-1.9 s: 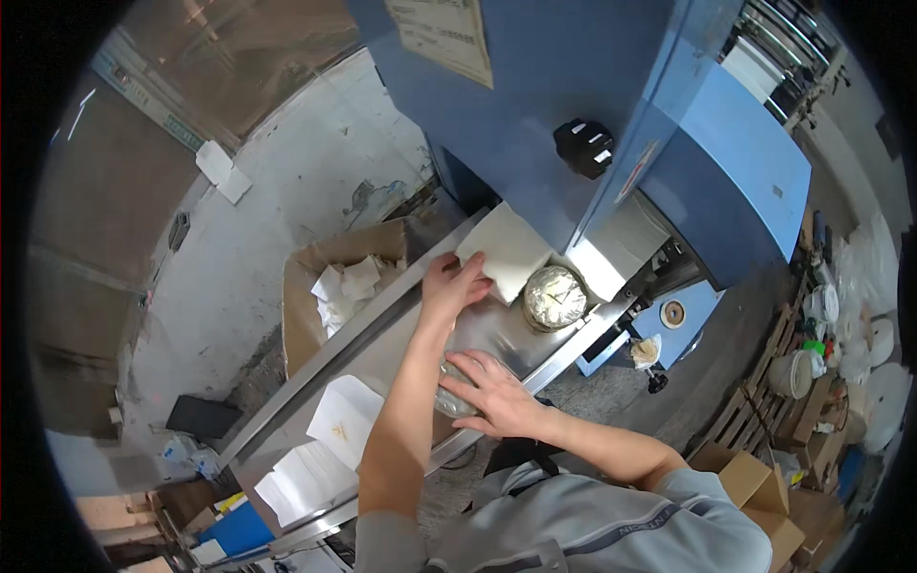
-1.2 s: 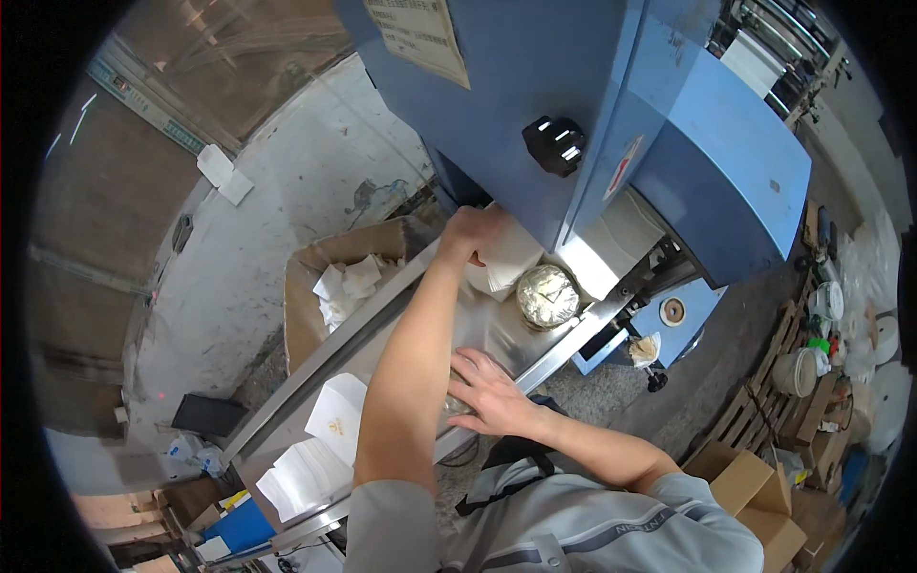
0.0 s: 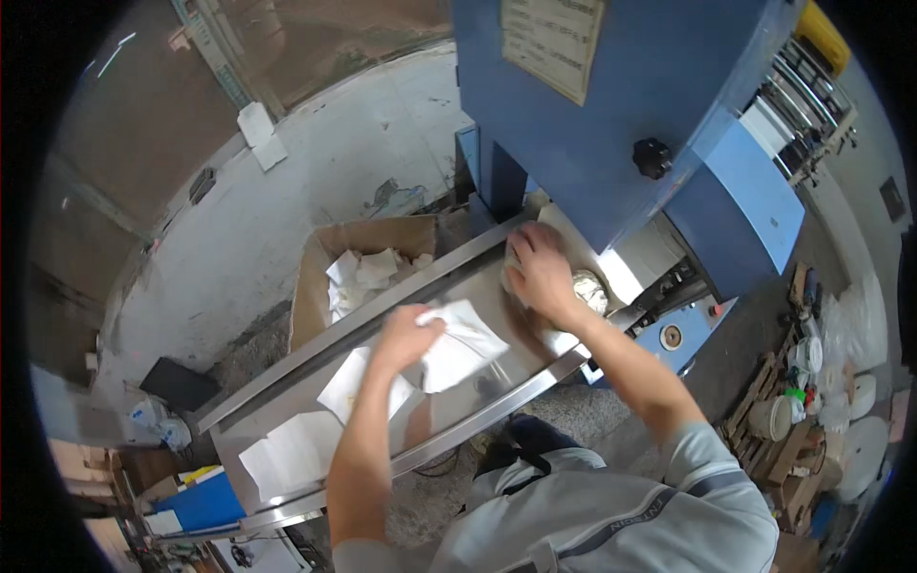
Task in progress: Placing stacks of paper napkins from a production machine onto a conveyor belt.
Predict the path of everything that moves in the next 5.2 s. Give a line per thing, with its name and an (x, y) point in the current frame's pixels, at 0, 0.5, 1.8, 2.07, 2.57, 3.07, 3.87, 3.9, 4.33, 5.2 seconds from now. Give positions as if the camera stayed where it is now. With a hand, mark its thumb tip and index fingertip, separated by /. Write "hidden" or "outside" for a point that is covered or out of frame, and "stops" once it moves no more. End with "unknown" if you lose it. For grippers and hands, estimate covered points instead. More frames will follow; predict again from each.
white napkin stack with gold logo: (458, 345) (470, 334) (484, 449) (490, 444) (499, 442) (506, 401) (458, 343) (452, 344) (476, 352) (442, 359)
white napkin stack with gold logo: (352, 385) (352, 385) (352, 385) (352, 385) (352, 385) (365, 392) (383, 379) (375, 386) (391, 374) (366, 395)
left hand: (443, 323)/(437, 318) (448, 333)/(440, 325) (480, 451)/(470, 422) (482, 449)/(466, 421) (488, 445)/(460, 414) (348, 402)/(333, 412) (371, 384)/(373, 397) (369, 386)/(374, 399) (389, 371)/(390, 388) (322, 447)/(295, 442)
right hand: (517, 270)/(519, 240) (505, 297)/(485, 305) (511, 419)/(505, 367) (507, 421)/(505, 369) (520, 415)/(501, 368) (529, 380)/(519, 336) (478, 313)/(468, 292) (478, 313)/(468, 292) (494, 325)/(487, 303) (471, 339)/(479, 296)

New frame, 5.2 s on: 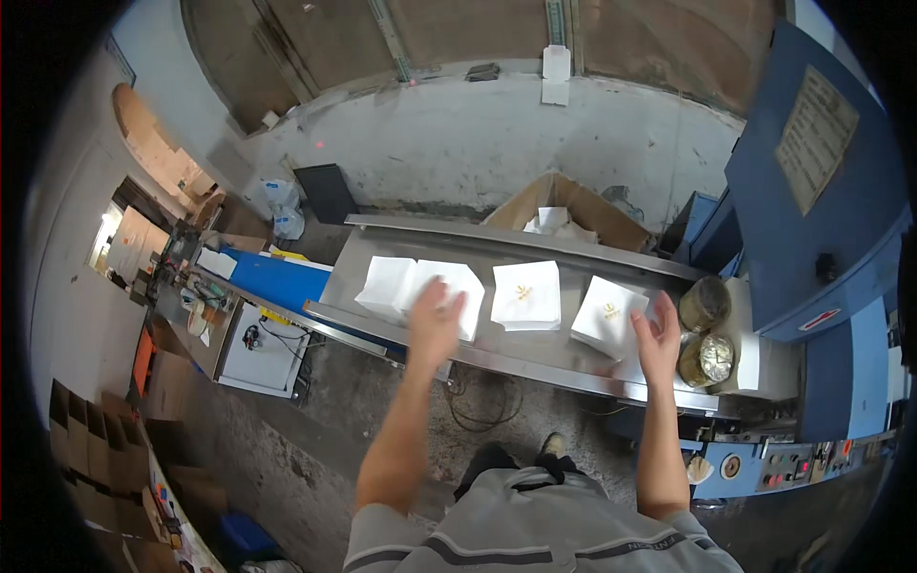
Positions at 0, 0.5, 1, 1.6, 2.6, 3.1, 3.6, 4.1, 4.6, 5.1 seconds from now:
plain white napkin stack: (385, 286) (392, 289) (346, 277) (333, 266) (341, 261) (335, 252) (305, 260) (292, 297) (244, 309) (202, 291)
plain white napkin stack: (450, 297) (457, 298) (404, 282) (390, 283) (428, 288) stops
left hand: (465, 295)/(442, 277) (374, 266)/(383, 282) (328, 259)/(339, 277) (339, 262)/(353, 267) (335, 240)/(354, 258) (343, 246)/(367, 253) (314, 252)/(341, 253) (302, 317)/(317, 305) (260, 323)/(277, 320) (219, 310)/(224, 302)
right hand: (639, 314)/(662, 294) (457, 293)/(494, 297) (393, 282)/(415, 272) (380, 285)/(409, 275) (360, 258)/(368, 264) (350, 253)/(371, 255) (334, 258)/(365, 256) (316, 301)/(352, 292) (270, 310)/(297, 301) (228, 290)/(241, 284)

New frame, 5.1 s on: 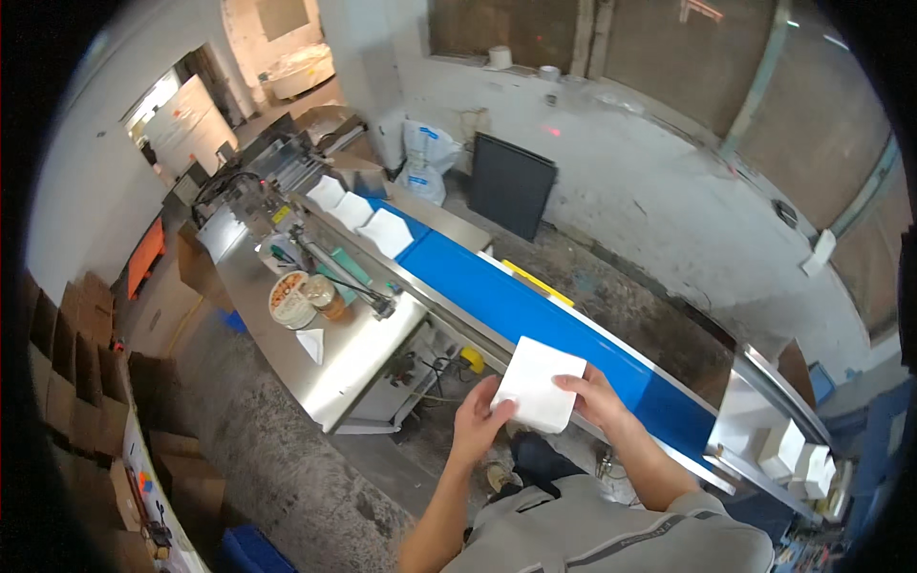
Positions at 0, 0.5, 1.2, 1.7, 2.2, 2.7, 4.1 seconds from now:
plain white napkin stack: (540, 384) (436, 251) (427, 266) (425, 257) stops
plain white napkin stack: (781, 448) (781, 448) (781, 448) (781, 448) (781, 448) (781, 448) (759, 404)
left hand: (519, 408)/(509, 381) (454, 437)/(446, 436) (471, 427)/(458, 428) (467, 435)/(455, 436) (458, 434)/(447, 436) (504, 408)/(502, 413) (754, 396)/(749, 398)
right hand: (562, 378)/(560, 358) (450, 243)/(458, 245) (437, 255)/(451, 259) (413, 250)/(412, 236) (411, 268)/(414, 248) (586, 349)/(593, 338) (758, 414)/(766, 412)

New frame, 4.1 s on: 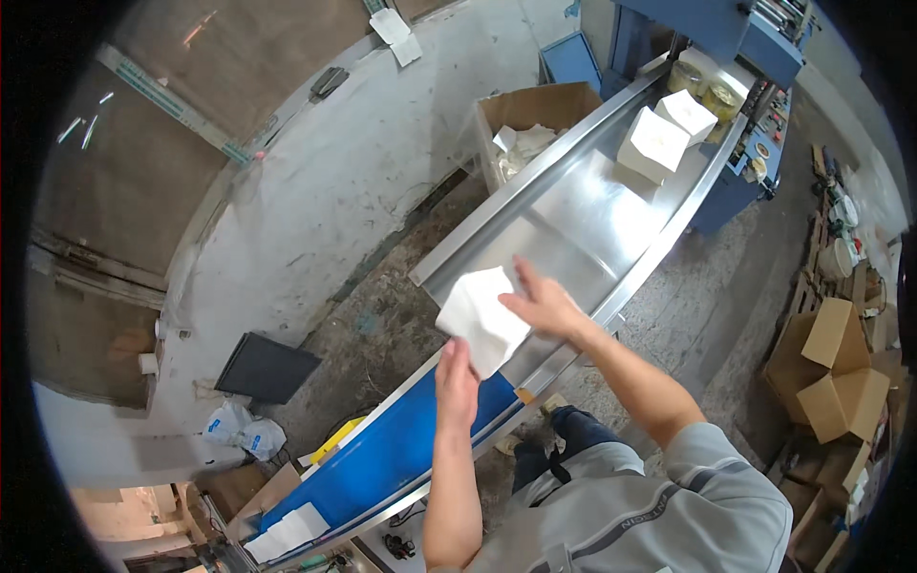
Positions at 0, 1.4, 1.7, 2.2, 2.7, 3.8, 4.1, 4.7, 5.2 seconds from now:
white napkin stack with gold logo: (652, 145) (652, 145) (652, 145) (652, 145) (652, 145) (652, 145) (652, 145) (644, 154) (524, 279)
plain white napkin stack: (483, 319) (443, 387) (403, 451) (345, 535) (314, 515) (328, 510) stops
left hand: (461, 341)/(473, 323) (408, 378)/(431, 349) (381, 457)/(405, 427) (358, 535)/(353, 521) outside/(444, 568) (435, 524)/(432, 516) (435, 483)/(438, 481) (445, 415)/(446, 417) (456, 333)/(473, 323)
right hand: (509, 299)/(521, 261) (463, 340)/(465, 314) (420, 413)/(431, 371) (353, 512)/(352, 476) (316, 505)/(320, 480) (366, 467)/(372, 461) (483, 353)/(482, 337) (649, 142)/(660, 145) (528, 261)/(549, 250)

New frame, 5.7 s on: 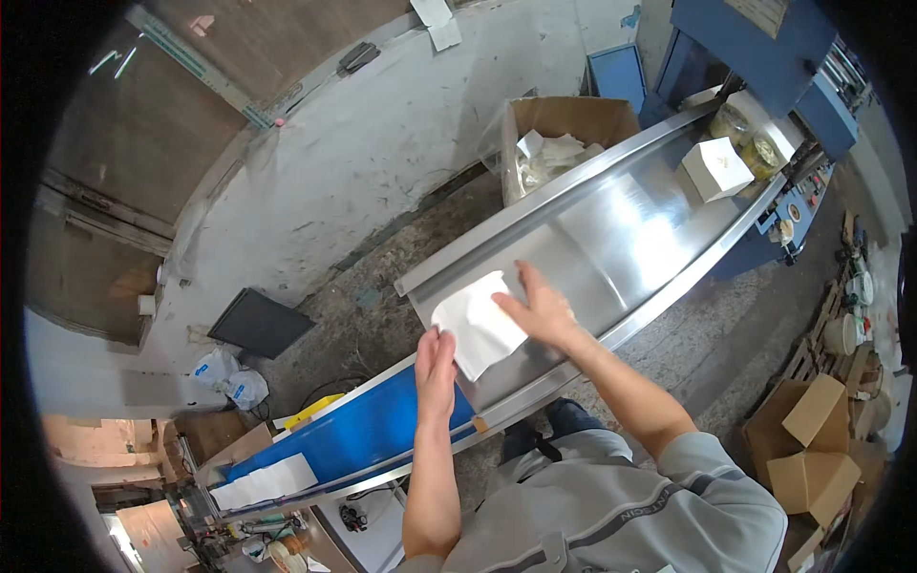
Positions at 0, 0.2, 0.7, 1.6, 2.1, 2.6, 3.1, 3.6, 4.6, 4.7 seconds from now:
white napkin stack with gold logo: (479, 324) (503, 296) (499, 297) (509, 350) (507, 372) (456, 401) (363, 488) (316, 462) (323, 463) (323, 463)
left hand: (447, 335)/(453, 326) (473, 303)/(474, 296) (457, 287)/(480, 276) (441, 345)/(471, 319) (461, 352)/(469, 345) (449, 422)/(430, 391) (361, 507)/(341, 483) (398, 569)/(399, 566) (422, 540)/(421, 533) (421, 528)/(418, 520)
right hand: (502, 298)/(528, 262) (529, 272)/(538, 258) (516, 258)/(501, 255) (527, 298)/(525, 287) (519, 329)/(514, 305) (469, 362)/(474, 324) (364, 480)/(362, 426) (313, 454)/(323, 427) (329, 428)/(343, 422) (339, 451)/(346, 446)

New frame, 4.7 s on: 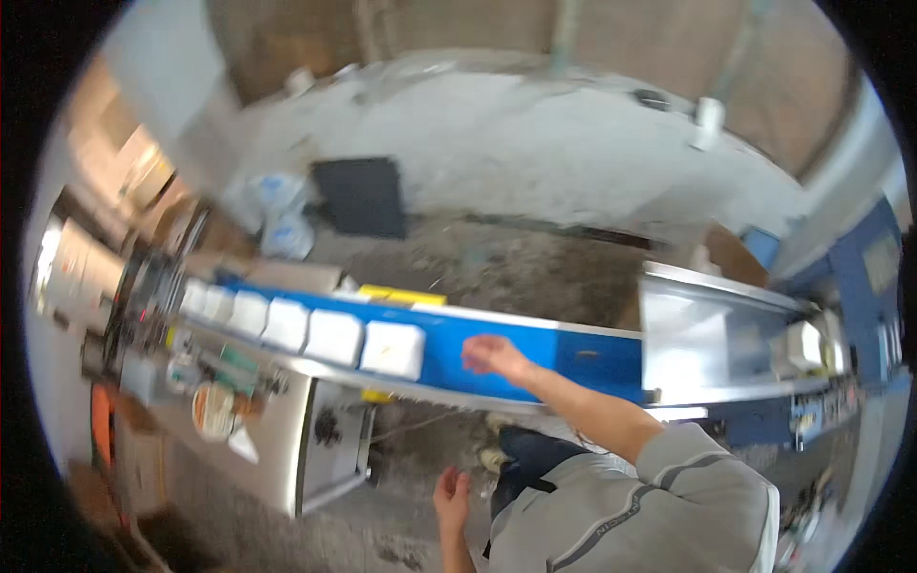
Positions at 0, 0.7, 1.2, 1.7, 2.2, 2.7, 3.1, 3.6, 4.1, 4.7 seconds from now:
white napkin stack with gold logo: (801, 345) (801, 345) (796, 342) (701, 328) (663, 336) (684, 333) (695, 327) (699, 339) (646, 385) (551, 389)
left hand: (468, 476)/(459, 467) (579, 386)/(568, 382) (585, 370)/(568, 370) (631, 336)/(622, 339) (673, 333)/(662, 326) (681, 302)/(675, 308) (696, 301)/(706, 303) (687, 313)/(699, 310) (637, 351)/(631, 353) (527, 392)/(505, 365)
right hand: (473, 346)/(469, 347) (785, 349)/(780, 344) (809, 342)/(803, 345) (720, 330)/(716, 317) (688, 338)/(694, 330) (722, 324)/(701, 324) (717, 309)/(713, 301) (737, 323)/(713, 316) (678, 367)/(674, 330) (570, 362)/(574, 326)

